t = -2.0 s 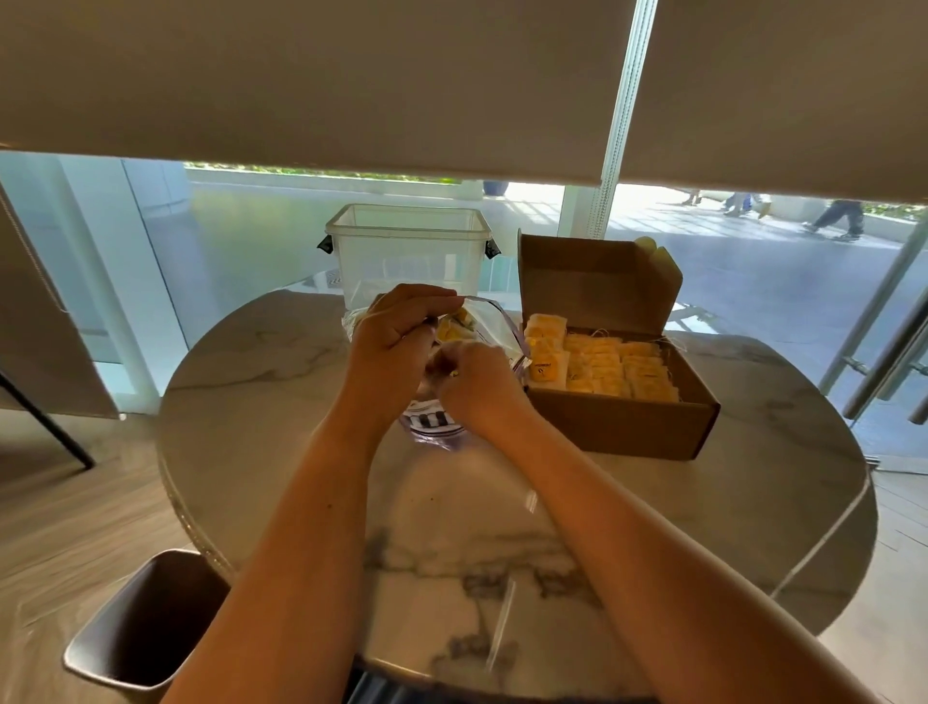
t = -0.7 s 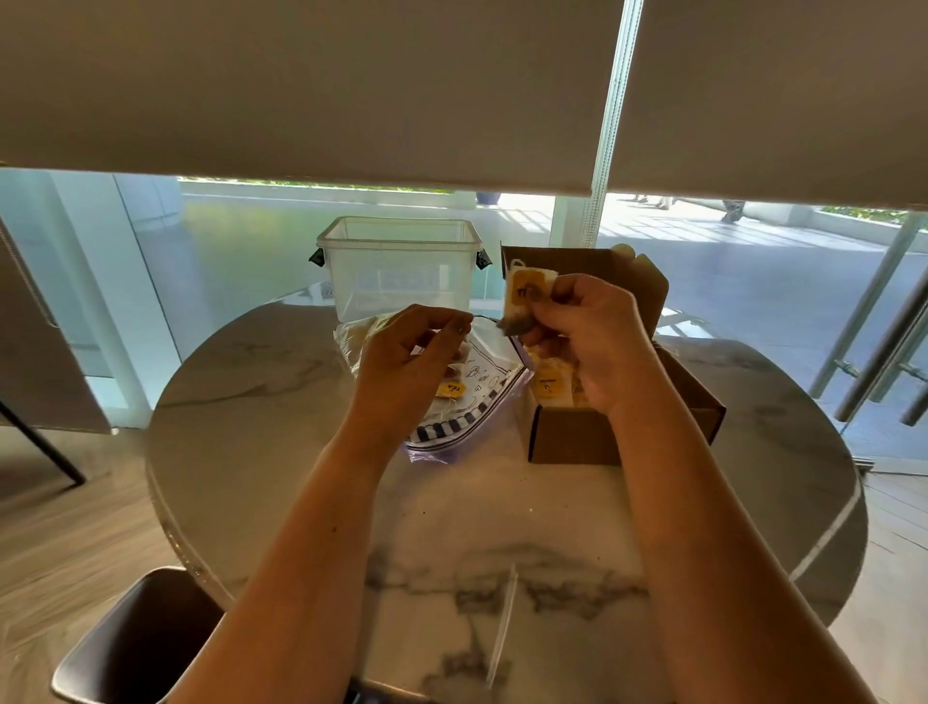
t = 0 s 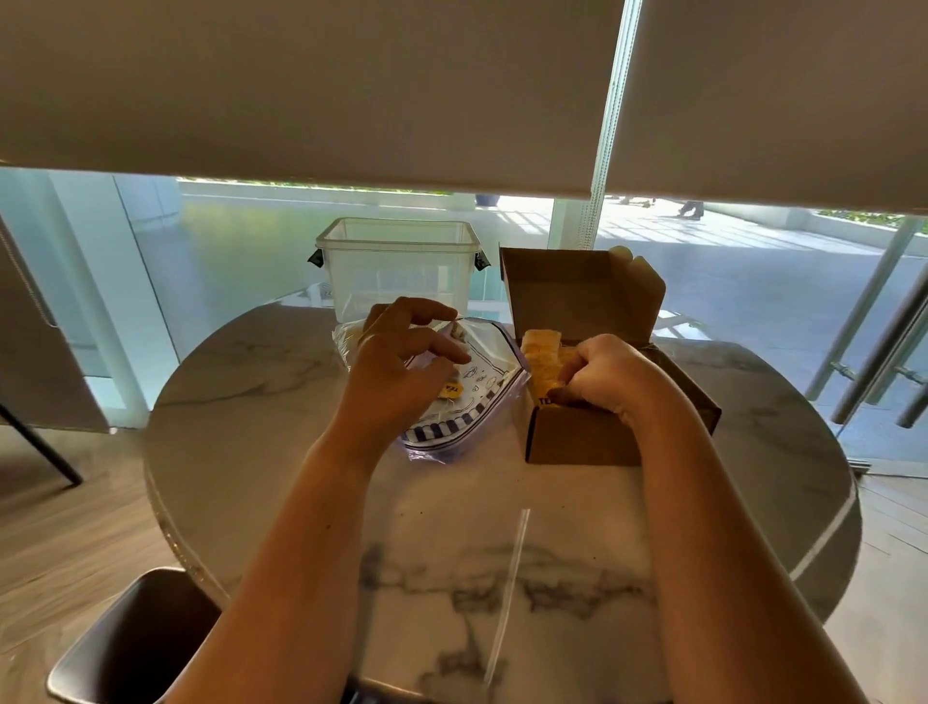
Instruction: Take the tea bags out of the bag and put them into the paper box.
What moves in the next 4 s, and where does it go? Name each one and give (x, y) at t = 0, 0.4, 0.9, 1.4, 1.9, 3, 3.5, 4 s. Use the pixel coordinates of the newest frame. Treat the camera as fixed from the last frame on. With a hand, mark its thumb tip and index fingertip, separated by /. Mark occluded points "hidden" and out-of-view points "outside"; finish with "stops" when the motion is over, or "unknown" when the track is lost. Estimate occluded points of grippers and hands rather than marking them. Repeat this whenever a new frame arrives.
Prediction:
clear plastic zip bag: (447, 385) (440, 384) (430, 381) (427, 382) (429, 382) (449, 391) stops
tea bag with yellow tag: hidden hidden hidden hidden hidden (486, 332) (505, 340) (572, 371)
left hand: (443, 356)/(466, 354) (419, 346)/(453, 317) (408, 347)/(448, 327) (408, 344)/(448, 326) (410, 345)/(451, 329) (472, 325)/(470, 322) (491, 337)/(479, 329) (560, 365)/(550, 351)
right hand: (553, 384)/(554, 378) (514, 336)/(519, 325) (446, 410)/(439, 392) (451, 398)/(443, 361) (440, 393)/(442, 385) (491, 320)/(473, 322) (513, 341)/(512, 329) (577, 374)/(576, 369)

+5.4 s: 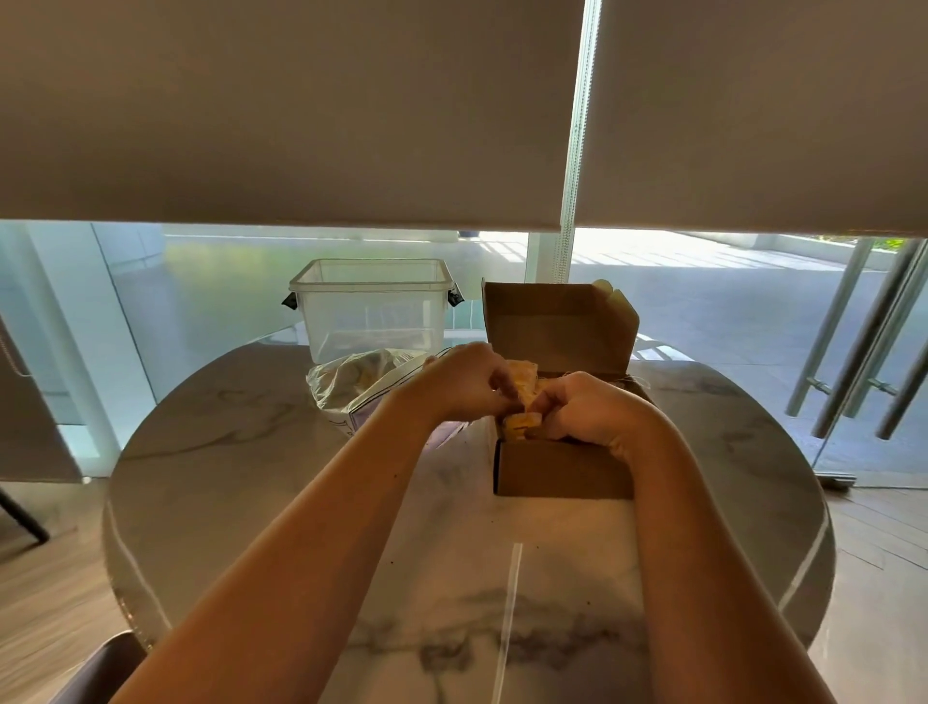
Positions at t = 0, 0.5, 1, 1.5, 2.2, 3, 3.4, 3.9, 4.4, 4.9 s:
clear plastic zip bag: (370, 386) (370, 386) (407, 426) (408, 424) (416, 408) (375, 399) stops
tea bag with yellow tag: hidden hidden hidden hidden hidden (453, 363) (488, 336) (511, 341) (474, 365) (532, 347)
left hand: (523, 400)/(521, 392) (443, 409)/(460, 401) (390, 394)/(421, 368) (380, 398)/(421, 357) (376, 393)/(409, 355) (449, 383)/(438, 374) (469, 391)/(455, 376) (456, 393)/(457, 396) (462, 388)/(447, 357) (493, 411)/(495, 393)
right hand: (523, 426)/(516, 418) (546, 397)/(531, 398) (529, 392)/(512, 385) (541, 379)/(511, 353) (375, 440)/(372, 424) (447, 378)/(454, 330) (480, 346)/(484, 322) (506, 338)/(516, 308) (479, 364)/(470, 352) (537, 342)/(533, 333)

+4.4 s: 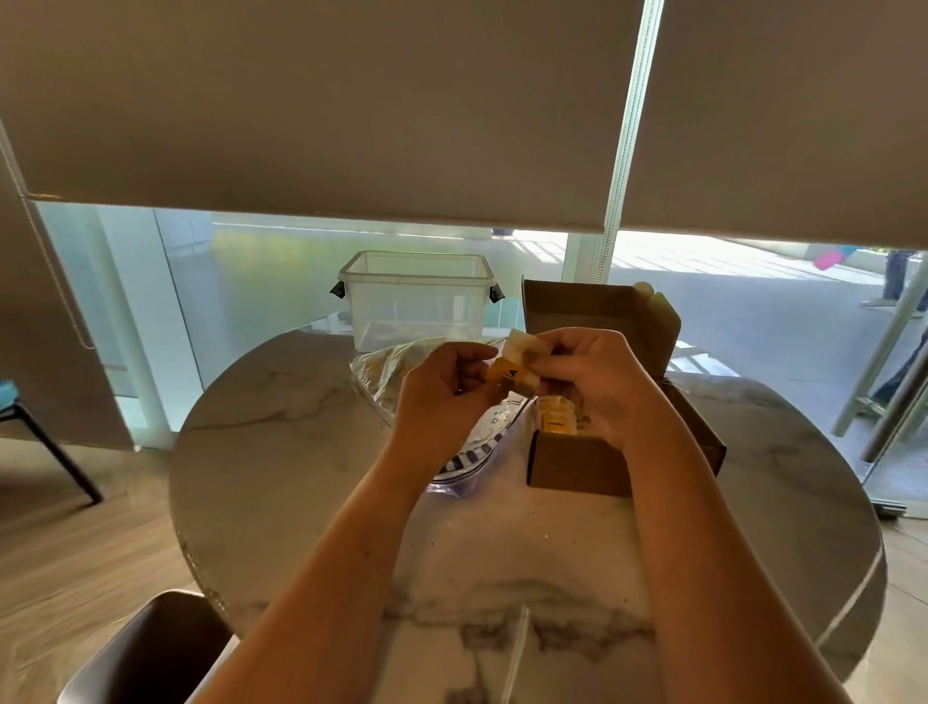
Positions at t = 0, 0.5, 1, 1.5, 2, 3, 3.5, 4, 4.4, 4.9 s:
clear plastic zip bag: (420, 396) (420, 396) (420, 396) (420, 396) (444, 419) (429, 399) (435, 417) (464, 423) stops
tea bag with yellow tag: (519, 360) (577, 346) (581, 372) stops
tea bag with yellow tag: hidden hidden hidden hidden hidden hidden hidden (463, 371) (563, 326) (529, 353)
left hand: (506, 382)/(493, 351) (535, 407)/(539, 389) (542, 427)/(551, 414) (531, 420)/(544, 403) (423, 364)/(455, 347) (413, 327)/(418, 302) (437, 358)/(454, 345) (449, 333)/(460, 309) (496, 370)/(507, 360) (503, 359)/(510, 332)
right hand: (524, 359)/(516, 348) (581, 341)/(578, 333) (591, 364)/(584, 361) (599, 355)/(601, 343) (483, 396)/(465, 386) (420, 410)/(410, 404) (446, 425)/(437, 421) (479, 361)/(473, 359) (585, 310)/(586, 313) (540, 336)/(541, 342)

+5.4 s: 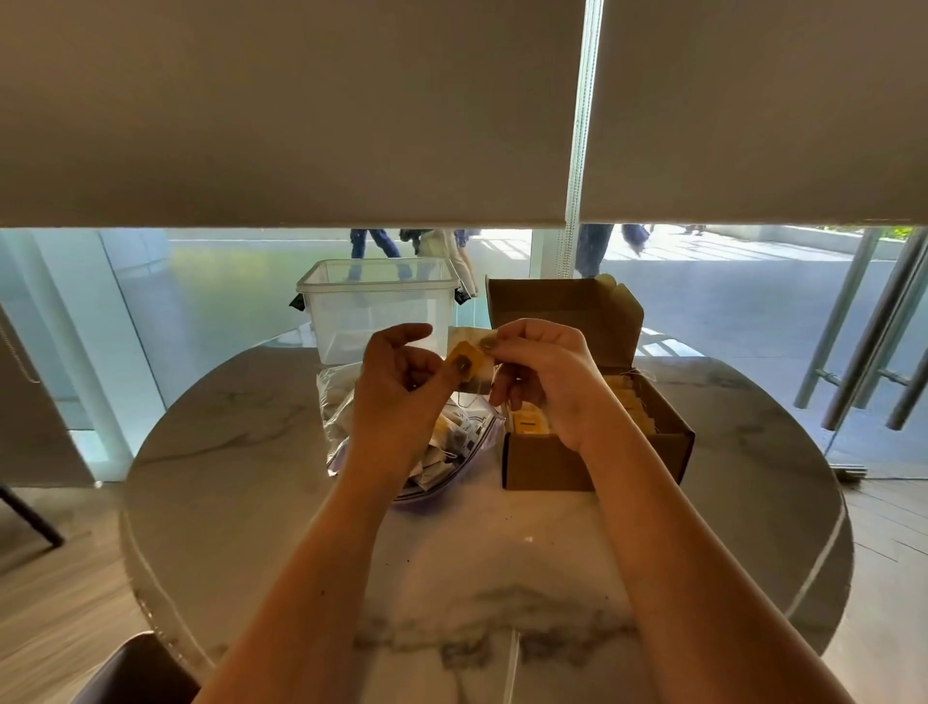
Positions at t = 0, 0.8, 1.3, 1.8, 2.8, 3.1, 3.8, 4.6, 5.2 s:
clear plastic zip bag: (434, 438) (434, 438) (434, 438) (407, 439) (412, 436) (423, 431) (417, 433) (406, 440) (402, 446)
tea bag with yellow tag: (470, 360) (573, 375) (553, 375) (551, 378) (551, 378) hidden hidden hidden hidden
tea bag with yellow tag: hidden hidden hidden hidden (426, 443) (488, 365) (553, 377) (547, 388) (547, 388)
left hand: (466, 350)/(433, 323) (519, 435)/(542, 421) (500, 421)/(523, 407) (395, 382)/(423, 372) (401, 378)/(428, 364) stops
right hand: (483, 347)/(480, 346) (584, 366)/(580, 373) (564, 369)/(568, 360) (440, 433)/(418, 427) (435, 445)/(419, 420) (480, 363)/(481, 340) (558, 381)/(561, 387) (434, 444)/(400, 406) (425, 383)/(415, 387)

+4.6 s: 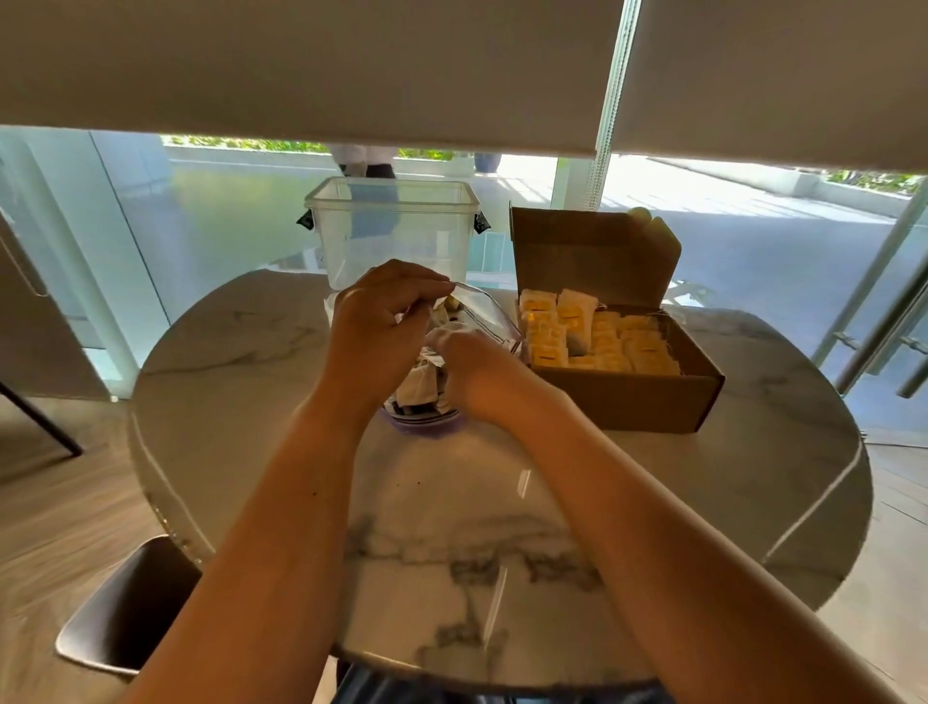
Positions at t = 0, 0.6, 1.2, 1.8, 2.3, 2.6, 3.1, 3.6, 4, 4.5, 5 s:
clear plastic zip bag: (426, 359) (422, 363) (453, 363) (453, 363) (453, 363) (453, 363) (453, 363) (453, 363) (453, 363) (444, 349) (438, 336)
tea bag with yellow tag: hidden hidden (468, 271) (447, 242) (481, 259) (506, 289) (502, 289) (602, 294) (577, 328) stops
left hand: (421, 295)/(448, 280) (421, 293)/(448, 279) (453, 278)/(451, 280) (436, 257)/(436, 254) (457, 272)/(456, 273) (498, 303)/(499, 296) (491, 298)/(484, 292) (515, 347)/(524, 341) (435, 358)/(502, 337) (421, 317)/(463, 294) (410, 301)/(448, 277)
right hand: (448, 373)/(414, 333) (442, 308)/(431, 312) (490, 268)/(486, 275) (448, 363)/(449, 346) (509, 271)/(516, 221) (513, 271)/(513, 258) (515, 296)/(508, 282) (604, 287)/(606, 281) (585, 326)/(582, 319) (576, 267)/(575, 252) (424, 381)/(415, 368)

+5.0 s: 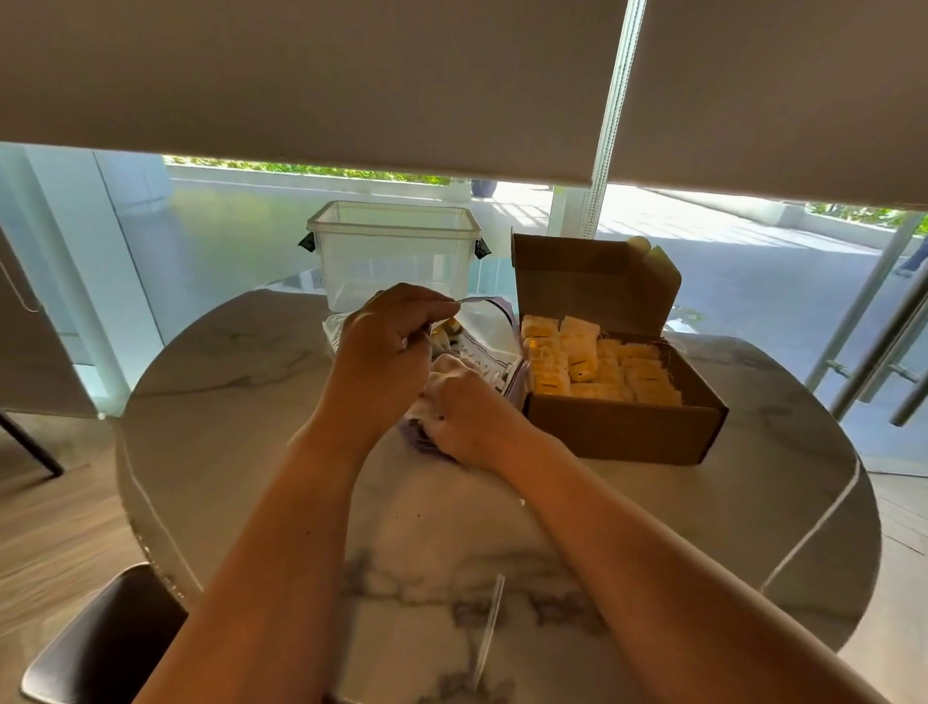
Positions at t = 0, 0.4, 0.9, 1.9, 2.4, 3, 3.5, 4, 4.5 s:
clear plastic zip bag: (442, 363) (444, 387) (444, 387) (450, 377) (446, 370) (454, 380) stops
tea bag with yellow tag: hidden (461, 347) (526, 302) (595, 355) stops
tea bag with yellow tag: hidden hidden hidden hidden hidden (467, 333) (458, 320) (489, 329) (621, 326)
left hand: (414, 326)/(452, 303) (452, 309)/(460, 308) (482, 321)/(481, 327) (427, 334)/(466, 303) (426, 334)/(468, 306) (441, 299)/(450, 292) (451, 296)/(468, 297) (466, 316)/(478, 307) (449, 332)/(480, 307)
right hand: (425, 407)/(416, 393) (474, 316)/(458, 303) (530, 303)/(533, 290) (556, 298)/(564, 295) (440, 414)/(433, 399) (488, 328)/(482, 329) (469, 323)/(467, 325) (496, 310)/(495, 303) (648, 314)/(636, 305)

